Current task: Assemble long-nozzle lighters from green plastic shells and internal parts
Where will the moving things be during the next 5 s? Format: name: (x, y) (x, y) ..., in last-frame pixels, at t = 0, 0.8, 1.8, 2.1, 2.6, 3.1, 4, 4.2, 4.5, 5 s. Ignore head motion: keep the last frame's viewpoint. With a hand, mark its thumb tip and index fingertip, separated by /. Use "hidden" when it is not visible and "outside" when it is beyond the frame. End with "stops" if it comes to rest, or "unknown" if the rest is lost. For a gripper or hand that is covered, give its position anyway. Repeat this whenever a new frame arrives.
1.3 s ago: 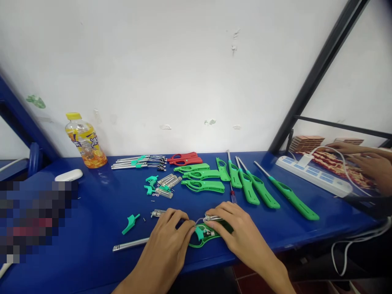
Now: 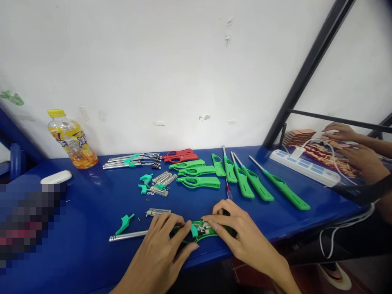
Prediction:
green lighter body with metal nozzle: (192, 232) (194, 231) (197, 225) (194, 227) (192, 230) (189, 232) stops
green plastic shell half: (218, 165) (218, 165) (218, 165) (218, 165) (218, 165) (218, 165) (217, 160) (224, 161) (213, 220) (206, 224)
left hand: (195, 240)/(194, 224) (193, 234)/(201, 227) (189, 235)/(202, 229) (185, 237)/(200, 226) (188, 238)/(199, 228) (186, 240)/(197, 228) unknown
right hand: (212, 222)/(199, 224) (213, 225)/(198, 221) (222, 214)/(213, 201) (280, 194)/(276, 189) (285, 193)/(283, 192) (234, 190)/(231, 179) (217, 159)/(220, 154) (227, 160)/(229, 165) (224, 214)/(226, 228) (241, 193)/(208, 224)

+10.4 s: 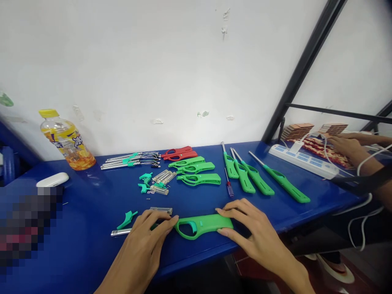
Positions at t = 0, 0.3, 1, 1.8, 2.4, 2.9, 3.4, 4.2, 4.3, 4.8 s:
left hand: (166, 225)/(182, 217) (167, 224)/(181, 217) (164, 225)/(180, 220) (162, 227)/(170, 208) (168, 232)/(178, 218) (160, 231)/(180, 223) (159, 232)/(181, 222) (167, 227)/(176, 222) (167, 227)/(176, 224) (159, 228)/(177, 223)
right hand: (221, 229)/(216, 216) (224, 225)/(216, 216) (218, 227)/(211, 215) (205, 222)/(200, 221) (203, 233)/(195, 216) (203, 230)/(195, 217) (196, 245)/(192, 219) (194, 245)/(191, 224) (194, 245)/(191, 224) (196, 235)/(194, 214)

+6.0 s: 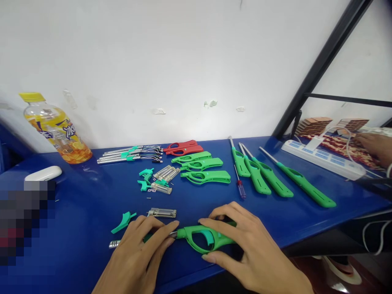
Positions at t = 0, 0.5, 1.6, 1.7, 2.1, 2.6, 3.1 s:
left hand: (169, 237)/(179, 222) (169, 236)/(180, 221) (170, 236)/(181, 219) (170, 237)/(181, 221) (160, 235)/(186, 227) (158, 237)/(185, 228) (155, 248)/(172, 239)

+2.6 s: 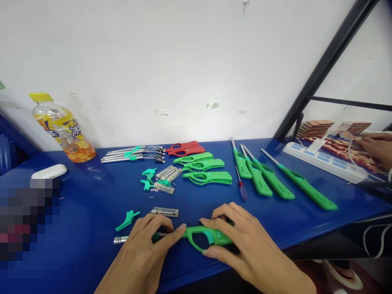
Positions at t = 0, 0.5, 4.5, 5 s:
green lighter body with metal nozzle: (199, 240) (199, 245) (171, 246) (177, 243)
green plastic shell half: (214, 237) (216, 239) (193, 242) (197, 239)
left hand: (161, 235)/(188, 227) (157, 246)/(174, 238) (185, 248)/(191, 235) (192, 244)/(189, 234)
right hand: (205, 251)/(198, 227) (206, 256)/(197, 230) (216, 246)/(209, 225) (155, 197)/(159, 193)

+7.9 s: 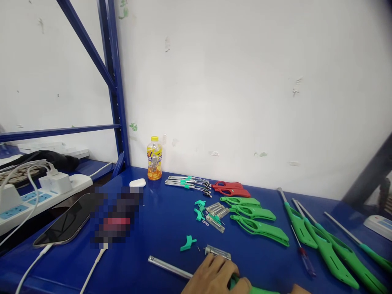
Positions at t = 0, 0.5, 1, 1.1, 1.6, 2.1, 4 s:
small screwdriver with purple and red handle: (304, 256) (304, 256) (304, 256) (304, 256) (304, 256) (304, 256) (360, 291)

